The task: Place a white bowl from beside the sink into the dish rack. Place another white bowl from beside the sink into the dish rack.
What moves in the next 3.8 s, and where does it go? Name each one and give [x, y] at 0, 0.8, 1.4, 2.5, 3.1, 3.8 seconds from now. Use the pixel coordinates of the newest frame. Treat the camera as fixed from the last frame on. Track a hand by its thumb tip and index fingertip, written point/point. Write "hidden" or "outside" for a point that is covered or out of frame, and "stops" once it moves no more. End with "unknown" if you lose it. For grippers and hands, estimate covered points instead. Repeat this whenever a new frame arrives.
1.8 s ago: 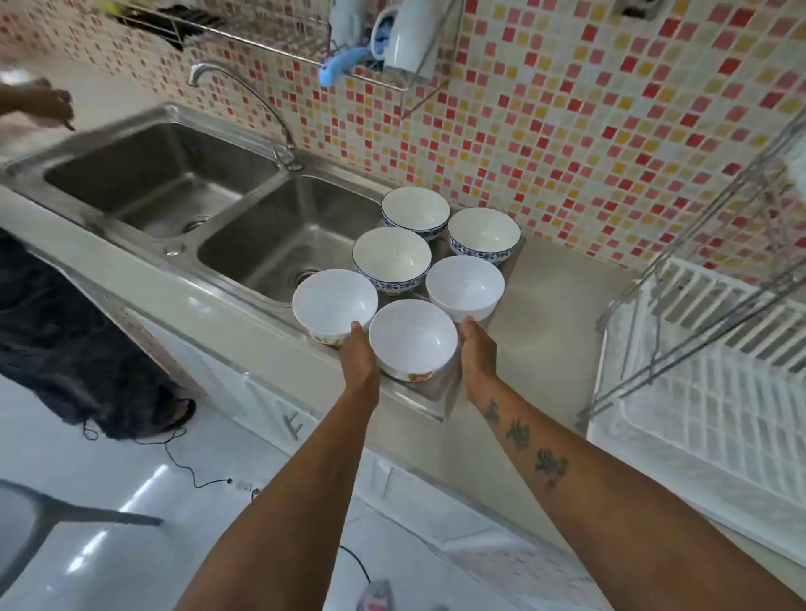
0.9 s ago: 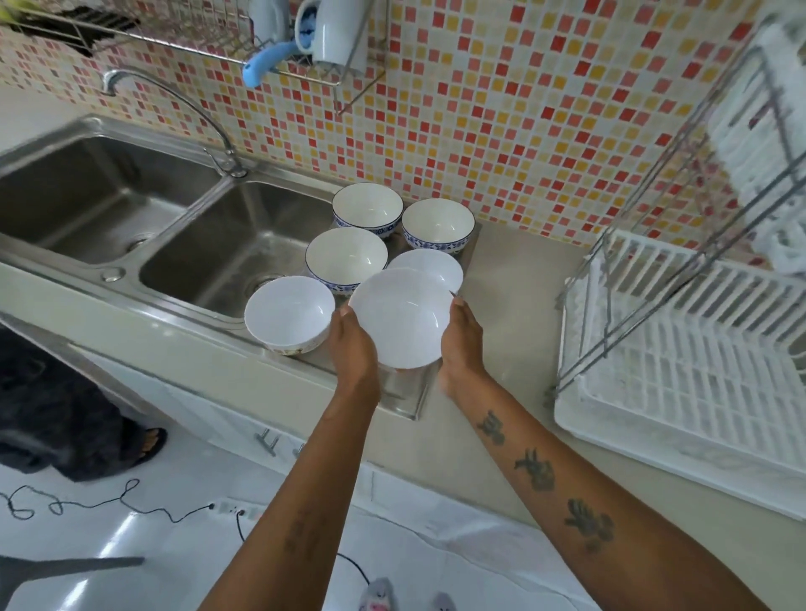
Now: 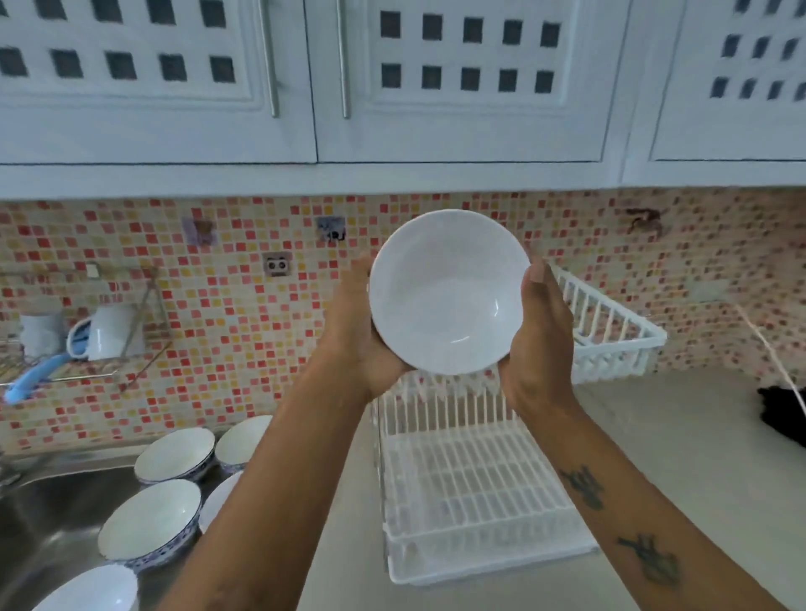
white bowl with cartoon print: [450, 292] [548, 269] [560, 320] [560, 326] [571, 328] [571, 328]
left hand: [403, 257]/[438, 250] [565, 262]/[525, 275] [580, 341]/[532, 307] [558, 307]/[522, 303] [381, 254]/[393, 277] [16, 568]/[63, 563]
right hand: [530, 260]/[515, 241] [581, 237]/[553, 266] [561, 303]/[553, 307] [556, 307]/[554, 294] [430, 243]/[416, 237] [165, 525]/[151, 533]

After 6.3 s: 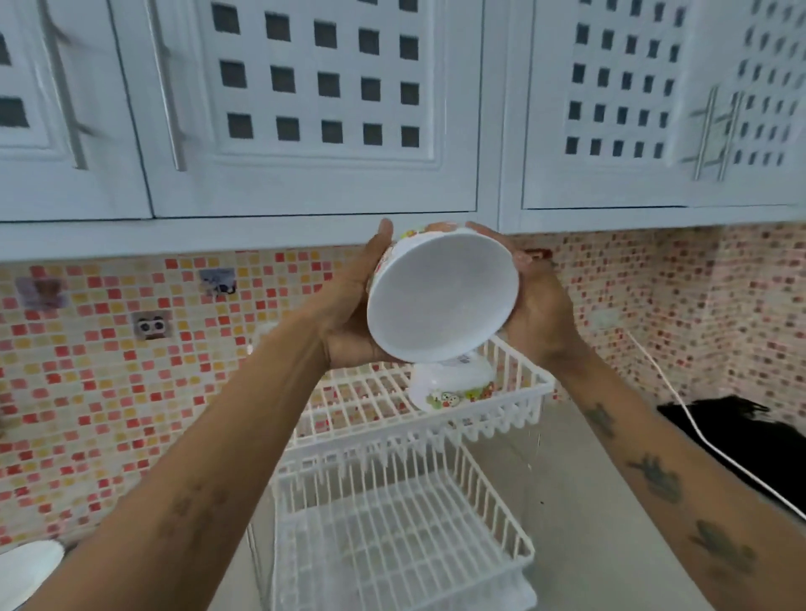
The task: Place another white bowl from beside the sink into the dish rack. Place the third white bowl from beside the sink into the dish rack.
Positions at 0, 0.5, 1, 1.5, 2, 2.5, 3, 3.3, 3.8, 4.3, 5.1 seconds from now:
white bowl with cartoon print: [443, 294] [458, 330] [452, 360] [450, 376] [454, 374] [457, 373] [451, 366] stops
left hand: [392, 223]/[442, 274] [487, 329]/[437, 302] [443, 322]/[424, 341] [441, 343]/[422, 363] [446, 337]/[436, 362] [453, 346]/[427, 361] [288, 325]/[292, 333] [16, 443]/[64, 438] outside outside outside
right hand: [505, 249]/[465, 232] [470, 295]/[461, 310] [467, 327]/[457, 335] [471, 344]/[461, 350] [465, 335]/[468, 350] [469, 347]/[465, 348] [347, 306]/[331, 309] [118, 423]/[94, 433] [109, 547]/[100, 551] [125, 580]/[141, 586] [142, 573]/[128, 584]

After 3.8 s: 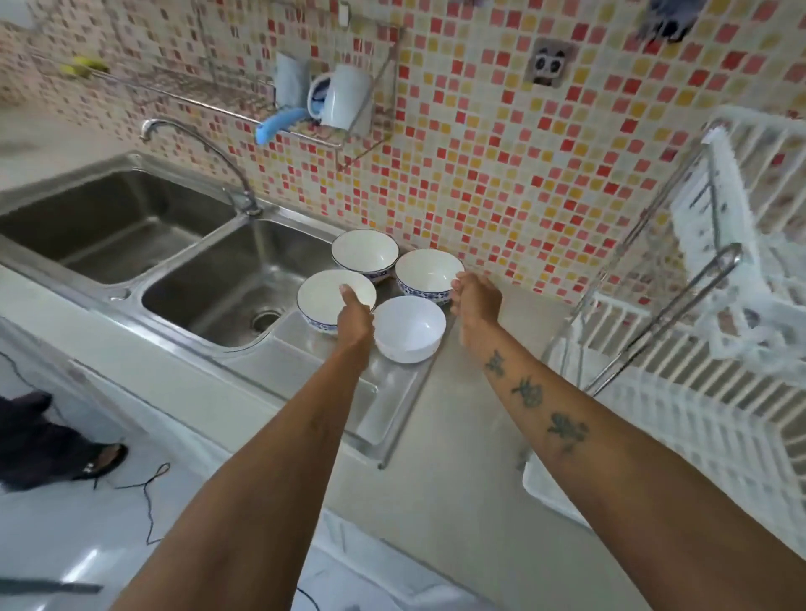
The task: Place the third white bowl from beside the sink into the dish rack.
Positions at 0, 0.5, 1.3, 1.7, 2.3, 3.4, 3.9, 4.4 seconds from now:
white bowl with bear print: [409, 329] [406, 329] [419, 313] [452, 226] hidden outside outside outside
left hand: [343, 284]/[378, 309] [361, 317]/[378, 319] [380, 304]/[389, 303] [386, 211]/[407, 206] outside outside outside outside
right hand: [457, 279]/[453, 278] [440, 305]/[443, 316] [456, 311]/[444, 311] [519, 220]/[512, 199] unknown

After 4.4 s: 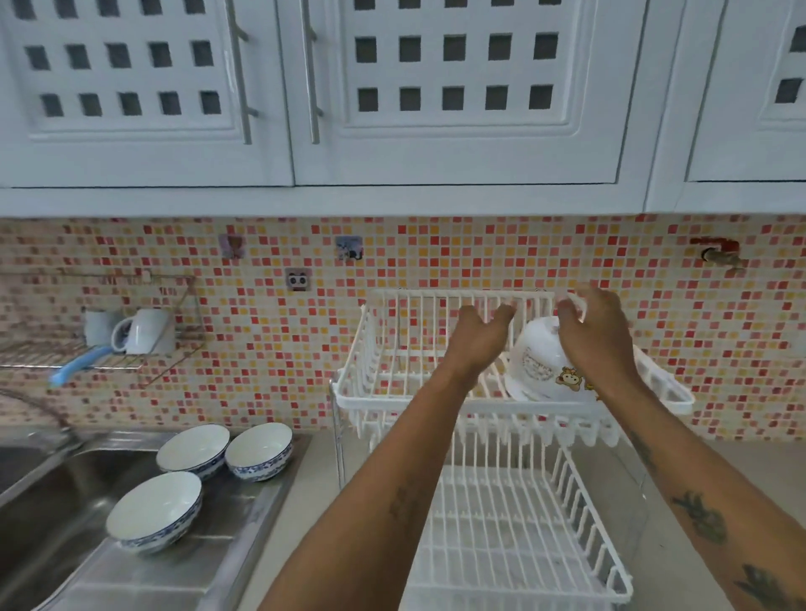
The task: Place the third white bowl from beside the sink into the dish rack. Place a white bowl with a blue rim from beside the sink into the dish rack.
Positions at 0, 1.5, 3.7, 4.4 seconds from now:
blue-rimmed floral bowl: [155, 510] [155, 510] [407, 282] [442, 354]
left hand: [514, 297]/[474, 304] [77, 482]/[102, 490] [362, 237]/[412, 267] [462, 356]/[417, 321]
right hand: [562, 293]/[575, 280] [192, 453]/[189, 465] [494, 240]/[469, 208] [455, 316]/[447, 341]

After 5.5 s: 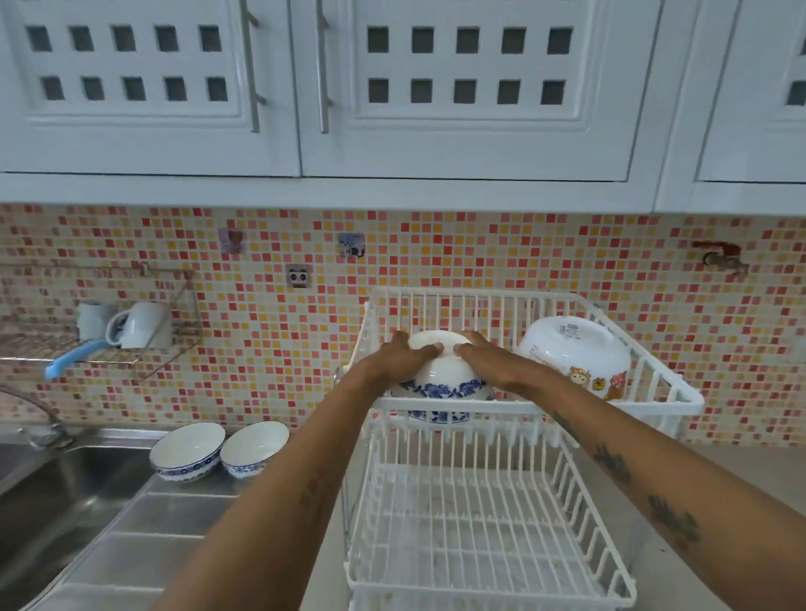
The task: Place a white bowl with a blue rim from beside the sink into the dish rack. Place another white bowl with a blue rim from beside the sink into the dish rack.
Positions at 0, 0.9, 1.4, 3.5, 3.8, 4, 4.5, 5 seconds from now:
blue-rimmed floral bowl: [441, 375] [438, 391] stops
blue-rimmed floral bowl: [254, 448] [254, 448] [254, 448] hidden [424, 261] [450, 297] [442, 336] [443, 354]
left hand: [440, 341]/[410, 340] [159, 391]/[176, 403] [173, 446]/[181, 457] unknown
right hand: [454, 341]/[457, 331] [208, 355]/[213, 370] [266, 414]/[272, 429] unknown

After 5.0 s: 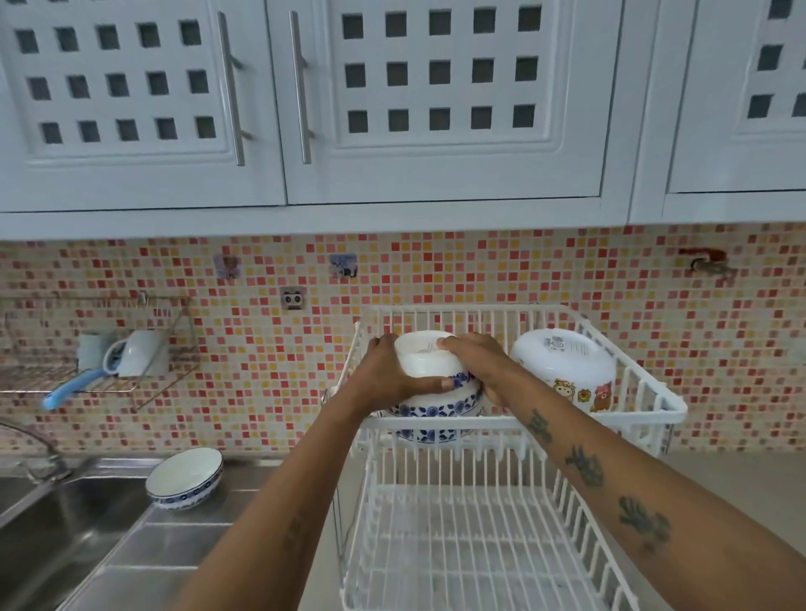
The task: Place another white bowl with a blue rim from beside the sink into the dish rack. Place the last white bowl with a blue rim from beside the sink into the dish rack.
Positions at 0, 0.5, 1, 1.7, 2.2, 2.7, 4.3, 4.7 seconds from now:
blue-rimmed floral bowl: [185, 477] [185, 477] [185, 477] [185, 477] [185, 477] [185, 474] [136, 419] [288, 372]
left hand: [457, 387]/[408, 345] [445, 371]/[401, 332] [368, 310]/[372, 319] [165, 419]/[184, 426] [118, 477]/[138, 485] [138, 466]/[153, 471] unknown
right hand: [439, 340]/[443, 347] [442, 347]/[451, 339] [410, 313]/[420, 302] [214, 395]/[212, 406] [217, 455]/[210, 462] [208, 458]/[218, 459] [220, 377]/[207, 340] unknown

